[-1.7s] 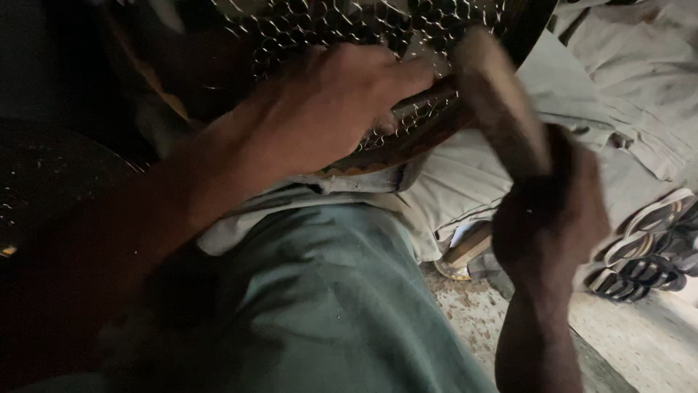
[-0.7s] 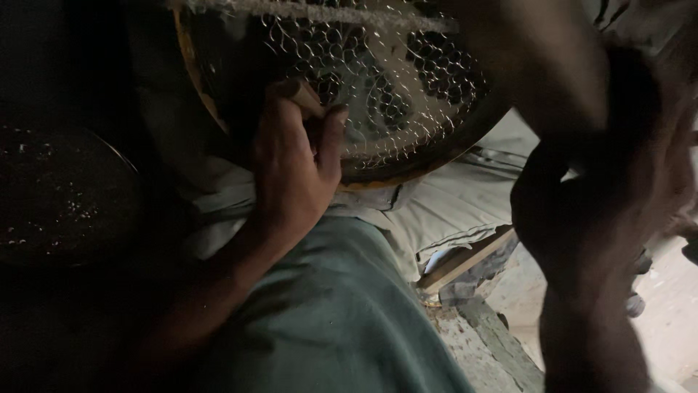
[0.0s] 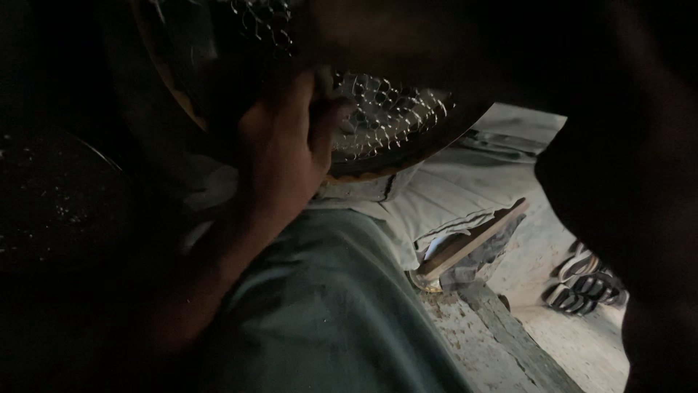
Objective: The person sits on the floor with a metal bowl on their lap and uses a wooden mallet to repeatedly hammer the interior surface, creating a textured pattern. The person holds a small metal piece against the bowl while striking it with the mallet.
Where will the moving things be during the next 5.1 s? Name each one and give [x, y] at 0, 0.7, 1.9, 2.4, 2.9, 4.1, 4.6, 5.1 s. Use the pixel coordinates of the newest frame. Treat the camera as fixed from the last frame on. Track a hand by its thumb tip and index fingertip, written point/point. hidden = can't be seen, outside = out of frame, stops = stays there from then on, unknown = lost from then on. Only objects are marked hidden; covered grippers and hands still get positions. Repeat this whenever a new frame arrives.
wooden mallet: [502, 49] [517, 161] [495, 74] [425, 29] [468, 119] [564, 102] [501, 67] [477, 83]
small metal chisel: [325, 87] [400, 76] [355, 78] [299, 85] hidden [389, 90] [320, 78] [287, 101]
left hand: [350, 105]/[325, 74] [394, 107]/[408, 62] [358, 98]/[365, 48] [333, 102]/[309, 95] [327, 103]/[279, 44] [364, 105]/[389, 86] [338, 104]/[317, 64] [319, 112]/[285, 85]
right hand: [558, 130]/[591, 25] [499, 204]/[542, 170] [573, 122]/[551, 60] [541, 89]/outside [554, 135]/[547, 48] [489, 161]/[540, 125] [543, 116]/[522, 43] [506, 119]/[482, 21]

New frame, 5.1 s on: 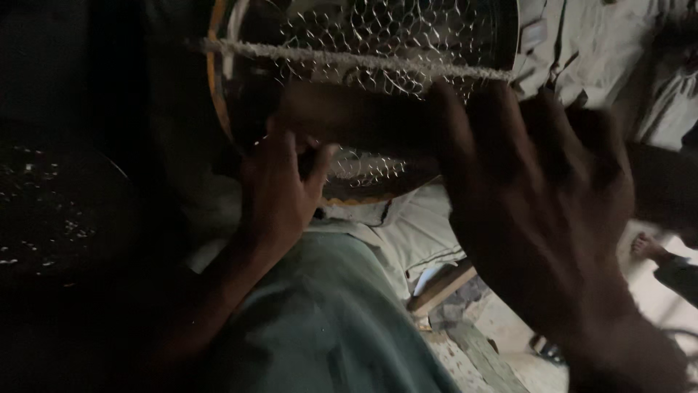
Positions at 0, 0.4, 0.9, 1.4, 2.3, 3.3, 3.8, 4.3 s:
wooden mallet: [458, 136] [511, 185] [494, 210] [496, 217] hidden hidden [482, 206] [476, 230]
small metal chisel: [305, 142] [210, 170] [99, 2] [116, 29] [144, 75] [160, 117] [416, 154] [418, 177]
shiny textured metal bowl: [362, 68] [362, 68] [362, 68] [362, 68] [375, 61] [353, 59] [339, 76] [339, 76]
left hand: [331, 152]/[305, 129] [167, 115]/[195, 117] outside outside [179, 89]/[160, 74] [182, 121]/[160, 94] [410, 174]/[439, 143] [400, 180]/[429, 171]
right hand: [479, 163]/[460, 95] [472, 207]/[501, 186] [471, 210]/[495, 199] [467, 216]/[492, 210] [348, 178]/[475, 160] [408, 164]/[420, 148] [439, 239]/[478, 218] [430, 250]/[451, 243]

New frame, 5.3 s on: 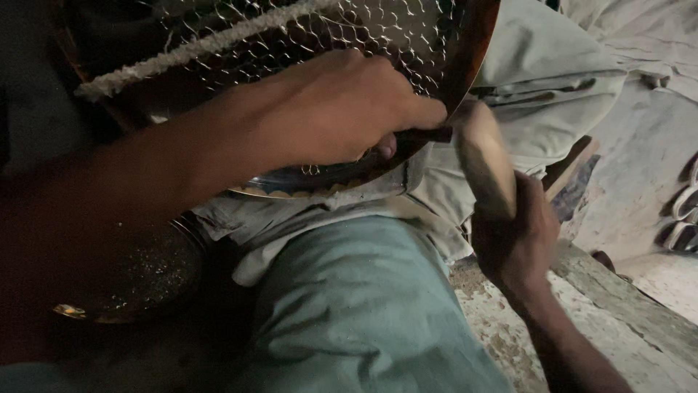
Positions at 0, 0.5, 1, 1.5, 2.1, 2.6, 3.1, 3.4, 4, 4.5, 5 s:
wooden mallet: [490, 172] [504, 178] [564, 150] [589, 68] [484, 12] [566, 39] [516, 173] [509, 146] [503, 108] outside outside
small metal chisel: [423, 135] [434, 109] [423, 115] [396, 86] [286, 78] [343, 86] [409, 130] [393, 71] [392, 95] [269, 85] [265, 88]
left hand: [404, 119]/[433, 122] [386, 108]/[436, 99] [384, 112]/[417, 98] [360, 83]/[391, 75] [326, 96]/[299, 81] [357, 102]/[352, 67] [386, 114]/[413, 112] [373, 91]/[410, 56] [360, 97]/[393, 75] [301, 103]/[279, 95] [295, 98]/[270, 75]
right hand: [482, 206]/[510, 182] [458, 218]/[488, 193] [500, 204]/[535, 172] [516, 134]/[552, 89] [552, 94]/[543, 63] [552, 74]/[556, 29] [479, 198]/[505, 174] [483, 190]/[518, 160] [515, 149]/[543, 110] [520, 42]/outside [519, 71]/[501, 31]

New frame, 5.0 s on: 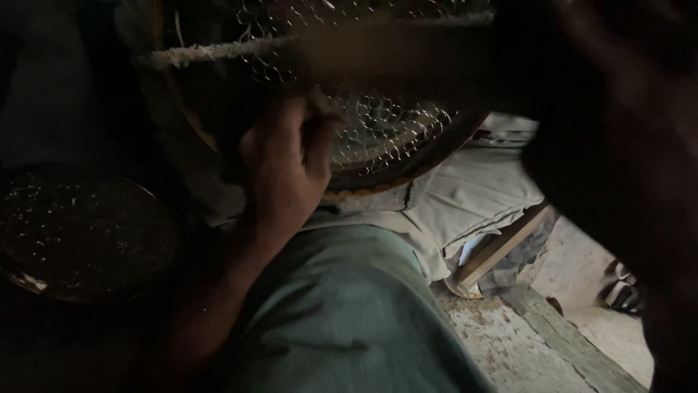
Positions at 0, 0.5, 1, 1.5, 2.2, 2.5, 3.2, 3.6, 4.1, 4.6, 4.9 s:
wooden mallet: [469, 66] [559, 126] [462, 200] [562, 138] [445, 81] [331, 95] [493, 69] [489, 151] [474, 194] [560, 81] [433, 42]
small metal chisel: [318, 105] [395, 117] [413, 160] [376, 101] hidden hidden [340, 106] [404, 128] [416, 163] [284, 136] [282, 132]
left hand: [340, 116]/[325, 96] [383, 122]/[396, 108] [392, 145]/[408, 141] [369, 118]/[378, 89] [324, 125]/[302, 107] [309, 148]/[291, 159] [351, 126]/[336, 93] [373, 123]/[389, 120] [391, 152]/[409, 142] [320, 139]/[281, 127] [318, 137]/[266, 110]
right hand: [513, 130]/[505, 99] [523, 164]/[542, 133] [457, 225]/[480, 205] [521, 183]/[555, 152] [501, 102]/[478, 35] [385, 74]/[378, 5] [539, 88]/[524, 55] [498, 189]/[515, 159] [459, 220]/[486, 200] [511, 130]/[571, 90] [524, 72]/outside

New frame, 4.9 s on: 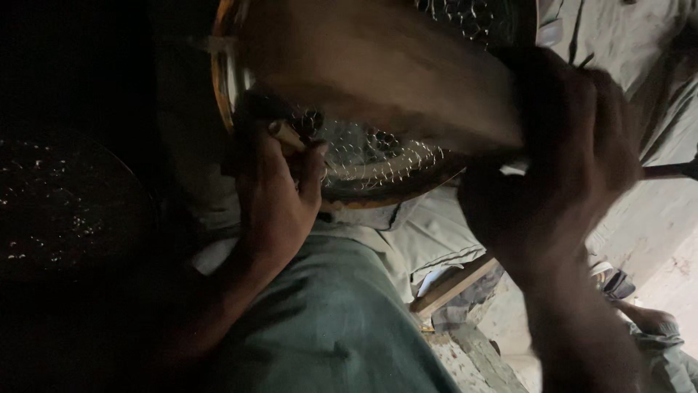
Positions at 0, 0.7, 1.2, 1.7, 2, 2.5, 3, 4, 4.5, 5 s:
wooden mallet: [447, 93] [486, 76] [464, 201] [446, 237] [531, 174] [454, 110] [420, 108] [445, 121] [478, 166] [495, 223]
small metal chisel: [291, 139] [336, 127] [389, 161] [402, 176] [314, 123] [314, 125] [287, 146] [308, 154] [354, 145] [391, 177]
left hand: [324, 150]/[281, 116] [349, 150]/[332, 106] [373, 159]/[388, 148] [387, 173]/[396, 169] [339, 143]/[318, 111] [332, 145]/[313, 98] [318, 161]/[288, 148] [336, 166]/[308, 142] [359, 156]/[355, 131] [382, 173]/[393, 175]
right hand: [510, 132]/[518, 65] [527, 132]/[525, 74] [475, 236]/[492, 207] [427, 250]/[459, 235] [470, 200]/[518, 188] [484, 124]/[494, 72] [517, 142]/[502, 96] [502, 146]/[483, 71] [510, 188]/[515, 151] [478, 251]/[488, 226]

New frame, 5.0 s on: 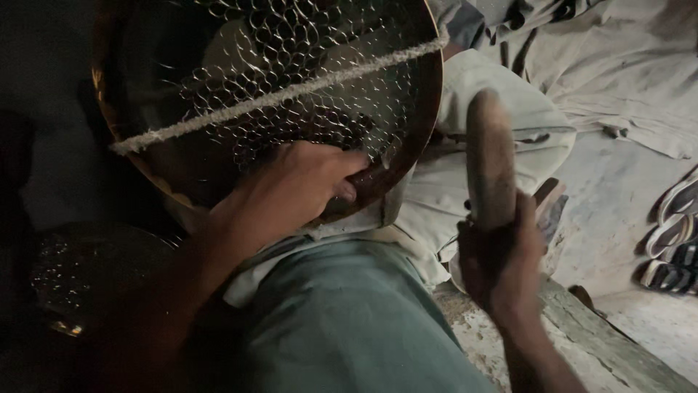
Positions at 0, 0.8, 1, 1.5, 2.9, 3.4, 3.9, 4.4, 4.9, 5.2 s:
wooden mallet: [492, 180] [490, 211] [465, 196] [461, 201] [400, 99] [381, 99] [447, 137] [474, 171] [442, 218] [484, 228]
small metal chisel: [358, 175] [375, 174] [382, 174] [385, 190] [274, 164] [290, 161] [329, 152] [361, 164] [377, 196] [380, 201]
left hand: [346, 175]/[361, 170] [354, 178]/[388, 155] [362, 183]/[385, 160] [362, 179]/[387, 176] [302, 172]/[273, 152] [314, 177]/[293, 164] [341, 173]/[330, 139] [353, 181]/[358, 163] [365, 199]/[376, 187] [356, 201]/[376, 194]
right hand: [480, 216]/[486, 186] [464, 233]/[498, 215] [472, 223]/[495, 202] [463, 227]/[491, 204] [473, 125]/[449, 84] [473, 149]/[426, 74] [501, 166]/[480, 135] [491, 217]/[491, 187] [453, 240]/[474, 218] [448, 243]/[480, 224]

